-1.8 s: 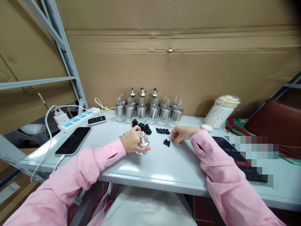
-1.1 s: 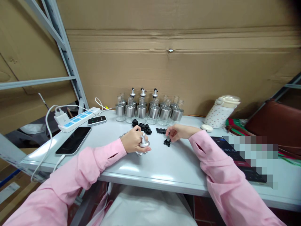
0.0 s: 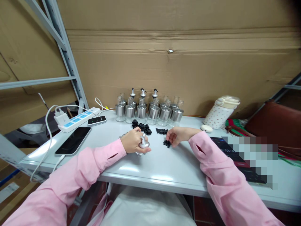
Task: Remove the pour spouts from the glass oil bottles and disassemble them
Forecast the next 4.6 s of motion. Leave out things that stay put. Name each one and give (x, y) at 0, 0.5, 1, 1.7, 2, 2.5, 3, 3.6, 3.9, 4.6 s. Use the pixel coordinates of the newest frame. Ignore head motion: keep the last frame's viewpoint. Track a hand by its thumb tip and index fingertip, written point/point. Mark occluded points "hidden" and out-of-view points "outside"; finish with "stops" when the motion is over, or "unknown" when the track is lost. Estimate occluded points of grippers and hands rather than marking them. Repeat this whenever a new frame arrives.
left hand: (151, 150)/(141, 146) (151, 149)/(141, 147) (151, 149)/(141, 146) (152, 150)/(141, 147) (152, 149)/(141, 146) (151, 150)/(141, 146) (152, 150)/(141, 147) (152, 149)/(141, 146) (152, 149)/(141, 146) (151, 147)/(146, 141)
right hand: (174, 149)/(168, 143) (170, 149)/(164, 142) (167, 149)/(164, 142) (161, 145)/(165, 142) (164, 144)/(166, 141) (173, 150)/(166, 141) (173, 147)/(166, 139) (174, 147)/(166, 141) (175, 144)/(164, 140) (158, 130)/(157, 132)

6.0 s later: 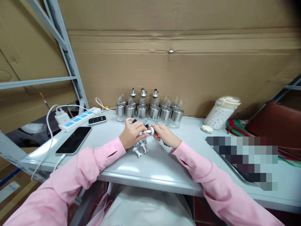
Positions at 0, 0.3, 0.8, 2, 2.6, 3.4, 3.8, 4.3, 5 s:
silver pour spout: (150, 131) (147, 131) (147, 127) (141, 122) hidden hidden hidden hidden hidden
black rubber stopper: hidden hidden (151, 127) (147, 124) (159, 117) (150, 123) (150, 123) (150, 125) (147, 127)
pile of silver pour spouts: (140, 148) (140, 148) (140, 148) (140, 148) (140, 148) (141, 145) (145, 148) (147, 150) (143, 145)
left hand: (150, 134)/(146, 132) (149, 135)/(145, 134) (147, 124)/(141, 131) (145, 116)/(135, 126) (136, 128)/(133, 133) (140, 162)/(149, 137) (147, 161)/(152, 142) (150, 162)/(155, 144) (143, 130)/(145, 129)
right hand: (150, 124)/(158, 139) (149, 124)/(153, 137) (149, 121)/(153, 131) (147, 128)/(146, 124) (161, 121)/(157, 113) (152, 127)/(148, 123) (152, 127)/(148, 123) (151, 128)/(148, 124) (149, 129)/(146, 127)

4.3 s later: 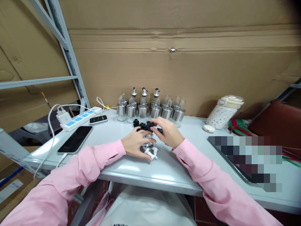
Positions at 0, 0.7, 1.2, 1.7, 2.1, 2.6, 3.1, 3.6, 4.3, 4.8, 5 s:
pile of silver pour spouts: (148, 149) (144, 145) (144, 145) (144, 145) (144, 145) (144, 145) (144, 145) (144, 145) (147, 146) stops
left hand: (151, 162)/(156, 143) (144, 129)/(146, 129) (129, 128)/(129, 129) (132, 127)/(130, 126) (135, 126)/(134, 126) (135, 125)/(134, 126) (135, 125)/(135, 128) (140, 129)/(137, 126) (147, 160)/(153, 137) (147, 157)/(152, 139) (146, 159)/(152, 138)
right hand: (151, 128)/(149, 124) (150, 129)/(147, 127) (153, 126)/(150, 124) (154, 125)/(150, 124) (154, 125)/(151, 125) (154, 125)/(150, 125) (154, 125)/(150, 125) (151, 129)/(149, 125) (150, 152)/(149, 139) (154, 153)/(149, 139) (155, 153)/(151, 139)

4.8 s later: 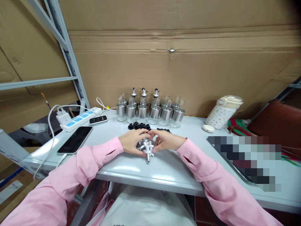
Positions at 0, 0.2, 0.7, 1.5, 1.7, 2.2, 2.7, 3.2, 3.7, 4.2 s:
pile of silver pour spouts: (146, 148) (147, 148) (146, 147) (147, 147) (147, 147) (147, 147) (131, 133) stops
glass oil bottle with steel sleeve: (156, 105) (156, 105) (156, 105) (156, 105) (156, 105) (156, 105) (156, 105) (155, 105) (162, 77) (159, 106)
silver pour spout: (156, 94) (156, 94) (156, 94) (156, 94) (156, 94) (156, 94) (156, 94) (156, 93) (179, 57) (166, 86)
left hand: (147, 157)/(152, 139) (146, 160)/(152, 138) (147, 161)/(152, 140) (148, 157)/(153, 139) (148, 155)/(152, 139) (148, 155)/(152, 140) (149, 154)/(152, 140) (148, 139)/(150, 133) (146, 135)/(149, 129) (145, 134)/(148, 127)
right hand: (153, 153)/(149, 139) (155, 153)/(151, 139) (150, 155)/(145, 137) (153, 153)/(150, 138) (156, 152)/(151, 137) (155, 150)/(150, 138) (156, 132)/(155, 126) (154, 94)/(158, 90) (173, 55)/(182, 45) (160, 87)/(167, 80)

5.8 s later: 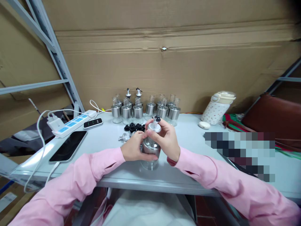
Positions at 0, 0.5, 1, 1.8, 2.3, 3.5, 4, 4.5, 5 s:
glass oil bottle with steel sleeve: (151, 149) (150, 150) (151, 151) (153, 154) (164, 144) (155, 110) (152, 103) stops
silver pour spout: (155, 126) (154, 128) (156, 126) (177, 110) (170, 107) (152, 103) (148, 109) (147, 131) (146, 133)
black spout flip lid: (157, 118) (158, 120) (160, 117) (187, 93) (167, 97) (150, 100) (149, 104) (144, 124) (147, 126)
left hand: (158, 160)/(156, 139) (155, 159)/(152, 144) (157, 163)/(153, 146) (159, 167)/(157, 148) (148, 145)/(151, 132) (150, 145)/(150, 142) (146, 137)/(146, 131) (150, 140)/(146, 135) (143, 143)/(146, 137)
right hand: (146, 132)/(150, 125) (153, 133)/(144, 125) (157, 131)/(149, 124) (162, 123)/(165, 107) (165, 124)/(164, 111) (155, 108)/(151, 102) (144, 116)/(145, 110) (142, 135)/(151, 134) (149, 132)/(149, 129)

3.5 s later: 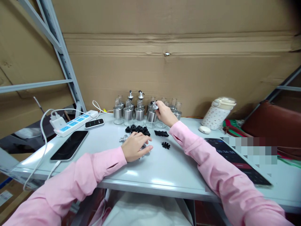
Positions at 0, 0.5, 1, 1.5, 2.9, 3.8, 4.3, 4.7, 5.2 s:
glass oil bottle with steel sleeve: (157, 113) (155, 106) stops
silver pour spout: (154, 105) (151, 112) (149, 133) (148, 135) (147, 139) (147, 147) (149, 150) (148, 151) (146, 148)
black spout flip lid: (152, 102) (152, 107) (146, 126) (149, 128) (154, 136) (152, 144) (154, 144) (165, 137) (173, 132)
left hand: (152, 147)/(151, 144) (147, 139)/(148, 133) (152, 142)/(147, 137) (145, 144)/(148, 139) (153, 149)/(148, 138) (156, 153)/(146, 150) (157, 155)/(148, 151) (155, 160)/(147, 150) (152, 159)/(145, 148)
right hand: (157, 111)/(153, 105) (146, 118)/(148, 112) (144, 137)/(153, 136) (151, 134)/(151, 131) (149, 141)/(150, 131) (149, 150)/(148, 136) (152, 148)/(152, 139) (155, 130)/(156, 132) (171, 127)/(173, 133)

